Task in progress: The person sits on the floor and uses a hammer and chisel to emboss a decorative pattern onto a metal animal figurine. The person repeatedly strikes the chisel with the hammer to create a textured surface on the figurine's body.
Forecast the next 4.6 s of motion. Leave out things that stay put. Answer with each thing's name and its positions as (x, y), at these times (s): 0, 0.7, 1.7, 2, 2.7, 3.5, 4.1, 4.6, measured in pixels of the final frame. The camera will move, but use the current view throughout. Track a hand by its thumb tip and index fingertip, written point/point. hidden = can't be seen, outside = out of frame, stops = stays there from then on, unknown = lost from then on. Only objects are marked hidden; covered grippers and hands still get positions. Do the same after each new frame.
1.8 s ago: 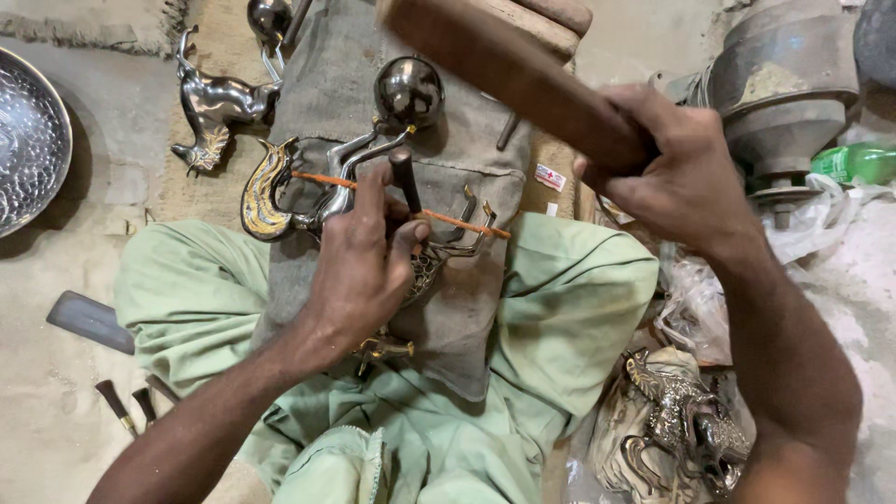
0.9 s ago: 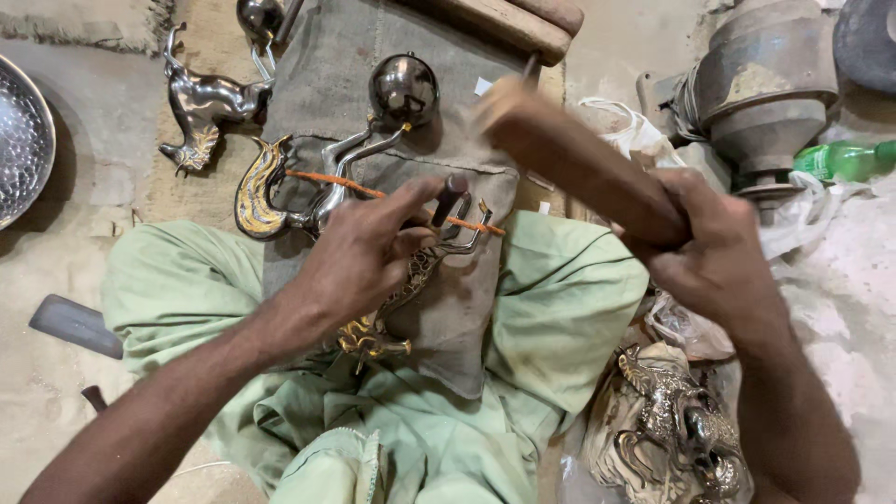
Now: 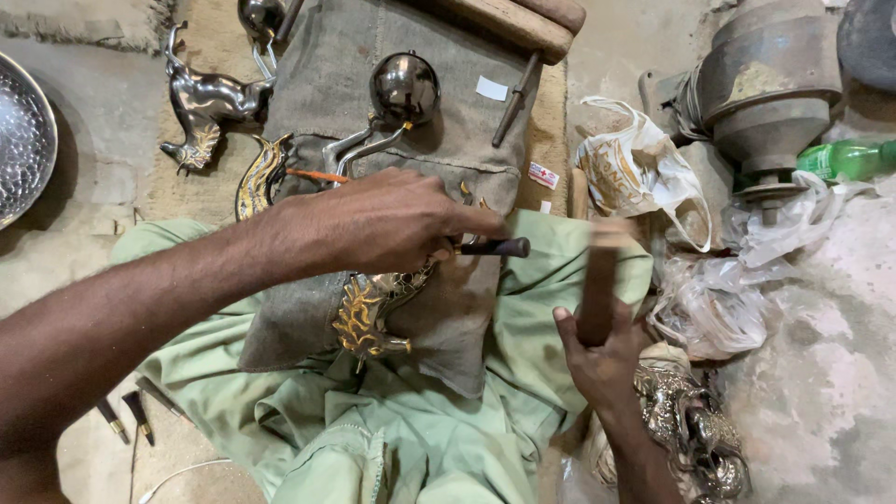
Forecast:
wooden bar mallet: (599, 291) (686, 241) (484, 70) (474, 87) (576, 149) (587, 263) (575, 308) (583, 338)
dark-handled chisel: (490, 248) (490, 235) (388, 206) (397, 201) (455, 215) (477, 243) (490, 262) (494, 272)
left hand: (437, 247)/(503, 232) (446, 243)/(503, 222) (410, 233)/(370, 181) (405, 232)/(384, 180) (406, 251)/(455, 189) (420, 250)/(495, 224) (429, 253)/(503, 248) (437, 263)/(510, 259)
right hand: (558, 312)/(589, 299) (600, 277)/(635, 248) (606, 147)/(588, 80) (624, 126)/(592, 84) (631, 239)/(634, 184) (600, 300)/(637, 271) (568, 338)/(601, 323) (537, 354)/(562, 353)

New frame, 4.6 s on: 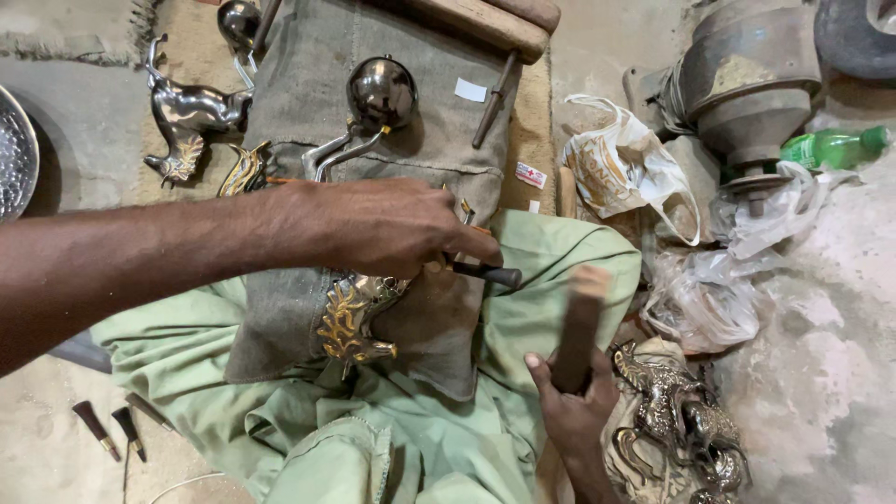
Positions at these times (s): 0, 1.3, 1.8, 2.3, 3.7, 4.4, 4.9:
wooden bar mallet: (578, 336) (538, 343) (546, 328) (532, 223) (536, 298) (618, 237) (562, 190)
dark-handled chisel: (483, 273) (481, 282) (481, 254) (405, 226) (477, 218) (470, 227) (401, 188)
left hand: (425, 266)/(498, 260) (438, 281)/(498, 274) (412, 251)/(476, 242) (406, 252)/(397, 198) (430, 233)/(492, 199) (428, 243)/(491, 204) (404, 228)/(394, 157)
right hand: (532, 354)/(557, 352) (514, 375)/(542, 361) (514, 368)/(544, 352) (568, 272)/(600, 210) (498, 350)/(528, 321) (554, 296)/(584, 260) (593, 258)/(603, 203)

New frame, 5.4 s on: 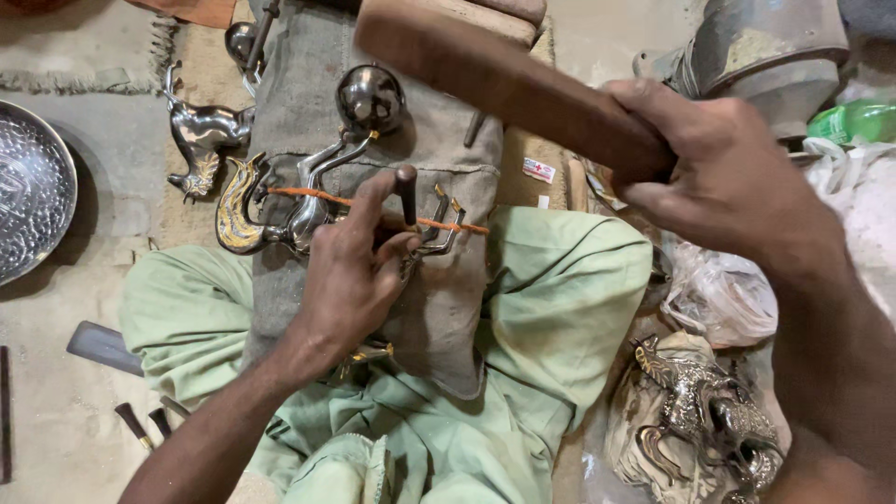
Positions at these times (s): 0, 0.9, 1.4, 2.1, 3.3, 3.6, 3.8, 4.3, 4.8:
wooden bar mallet: (521, 91) (588, 223) (551, 142) (577, 135) (495, 160) (374, 209) (418, 180) (409, 84) (473, 156)
dark-handled chisel: (409, 200) (398, 150) (428, 175) (440, 182) (298, 215) (307, 245) (312, 264) (319, 179) (371, 168)
left hand: (390, 243)/(401, 172) (400, 194)/(401, 134) (417, 218)/(415, 163) (424, 223)/(439, 163) (335, 229)/(268, 196) (335, 248)/(290, 238) (337, 248)/(297, 231) (331, 221)/(299, 154) (351, 212)/(366, 146)
right hand: (625, 193)/(604, 121) (594, 287)/(617, 231) (585, 206)/(595, 153) (585, 227)/(596, 188) (546, 212)/(561, 149) (477, 157)/(451, 115) (488, 150)/(458, 111) (547, 153)/(503, 75) (529, 224)/(524, 166)

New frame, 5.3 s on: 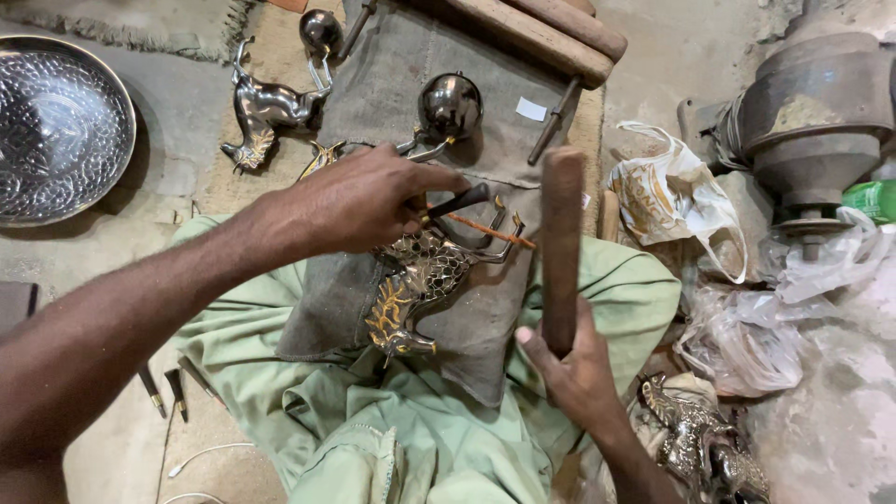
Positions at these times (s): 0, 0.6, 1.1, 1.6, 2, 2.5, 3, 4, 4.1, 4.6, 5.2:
wooden bar mallet: (561, 255) (553, 312) (516, 205) (473, 204) (423, 164) (515, 135) (560, 142) (536, 314) (525, 279) (474, 195) (437, 108)
dark-handled chisel: (455, 203) (463, 234) (341, 199) (353, 207) (363, 213) (389, 166) (428, 170) (467, 249) (444, 208) (408, 193) (364, 175)
left hand: (418, 218)/(471, 187) (411, 232)/(478, 227) (375, 215)/(330, 174) (373, 249)/(346, 233) (377, 224)/(350, 203) (390, 204)/(386, 139) (406, 206)/(429, 148) (398, 234)/(468, 231) (400, 221)/(443, 188) (382, 214)/(335, 183) (384, 201)/(343, 150)
right hand: (523, 333)/(551, 301) (501, 373)/(526, 342) (545, 274)/(583, 210) (543, 179)/(506, 149) (566, 158)/(550, 109) (623, 183)/(599, 125) (594, 236)/(607, 181) (534, 335)/(561, 313) (541, 322)/(564, 301) (575, 206)/(576, 168) (583, 166)/(558, 100)

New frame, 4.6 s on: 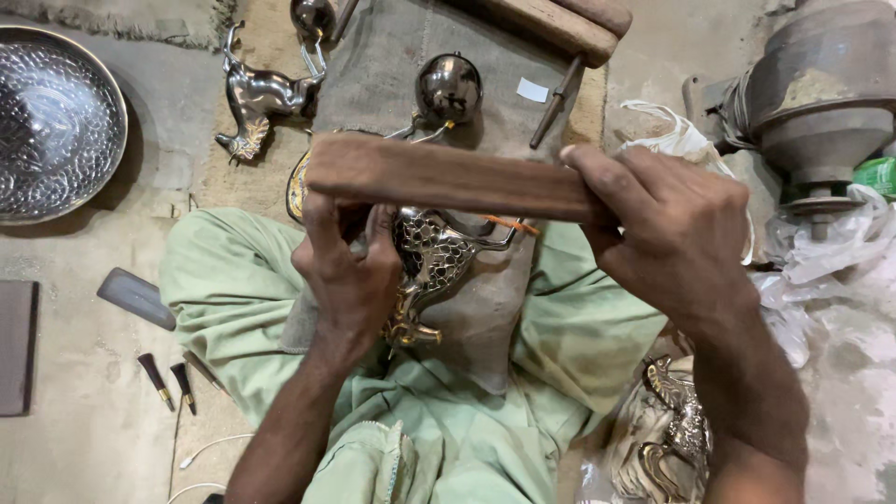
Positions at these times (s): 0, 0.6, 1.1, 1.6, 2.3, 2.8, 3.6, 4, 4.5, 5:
wooden bar mallet: (476, 182) (436, 92) (501, 100) (523, 117) (627, 158) (593, 219) (547, 160) (508, 87) (529, 54) (528, 49)
dark-handled chisel: (408, 181) (363, 163) (384, 142) (419, 141) (446, 170) (464, 189) (369, 150) (370, 163) (376, 124) (409, 127)
left hand: (382, 204)/(334, 172) (383, 190)/(340, 139) (395, 183)/(369, 105) (405, 185)/(416, 116) (413, 202)/(458, 147) (417, 204)/(476, 165) (390, 187)/(360, 125) (386, 185)/(347, 135) (392, 175)/(361, 98) (404, 175)/(407, 108)
right hand: (579, 190)/(580, 151) (587, 149)/(561, 80) (613, 145)/(584, 68) (593, 190)/(588, 129) (570, 256)/(605, 207) (549, 295)/(582, 252) (584, 215)/(606, 159) (606, 93)/(575, 26) (620, 87)/(588, 43) (610, 148)/(597, 97)

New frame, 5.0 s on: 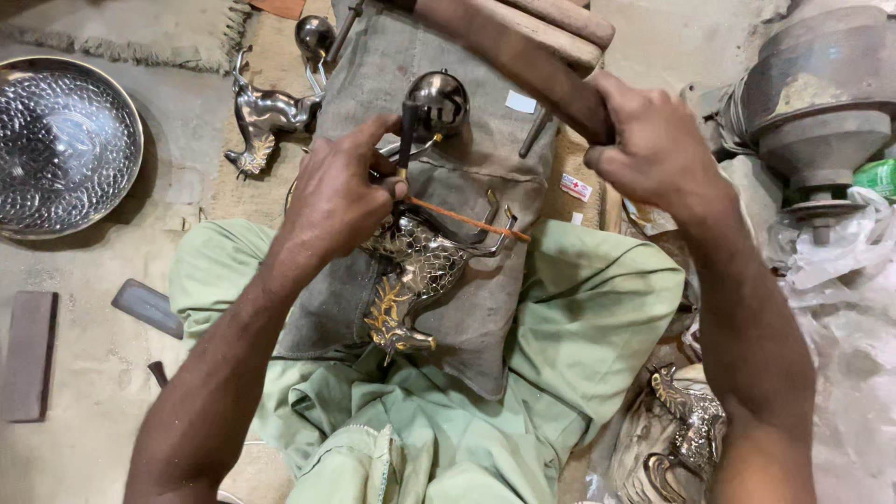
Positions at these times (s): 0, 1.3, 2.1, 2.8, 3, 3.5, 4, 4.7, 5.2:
wooden bar mallet: (521, 63) (471, 149) (426, 117) (502, 114) (523, 166) (568, 237) (551, 309) (485, 194) (360, 165)
dark-handled chisel: (406, 140) (335, 209) (363, 211) (385, 210) (403, 204) (439, 226) (459, 264) (343, 224) (355, 239)
left hand: (402, 186)/(405, 122) (372, 227)/(313, 191) (391, 234)/(348, 194) (382, 242)/(372, 179) (381, 243)/(395, 170) (392, 254)/(443, 198) (397, 261)/(478, 242) (378, 242)/(327, 205) (378, 250)/(336, 222)
right hand: (605, 156)/(590, 107) (573, 163)/(558, 109) (568, 105)/(528, 49) (597, 173)/(581, 107) (609, 205)/(595, 146) (584, 301)/(596, 262) (558, 333)/(582, 306) (556, 227)/(546, 163) (537, 147)/(486, 98)

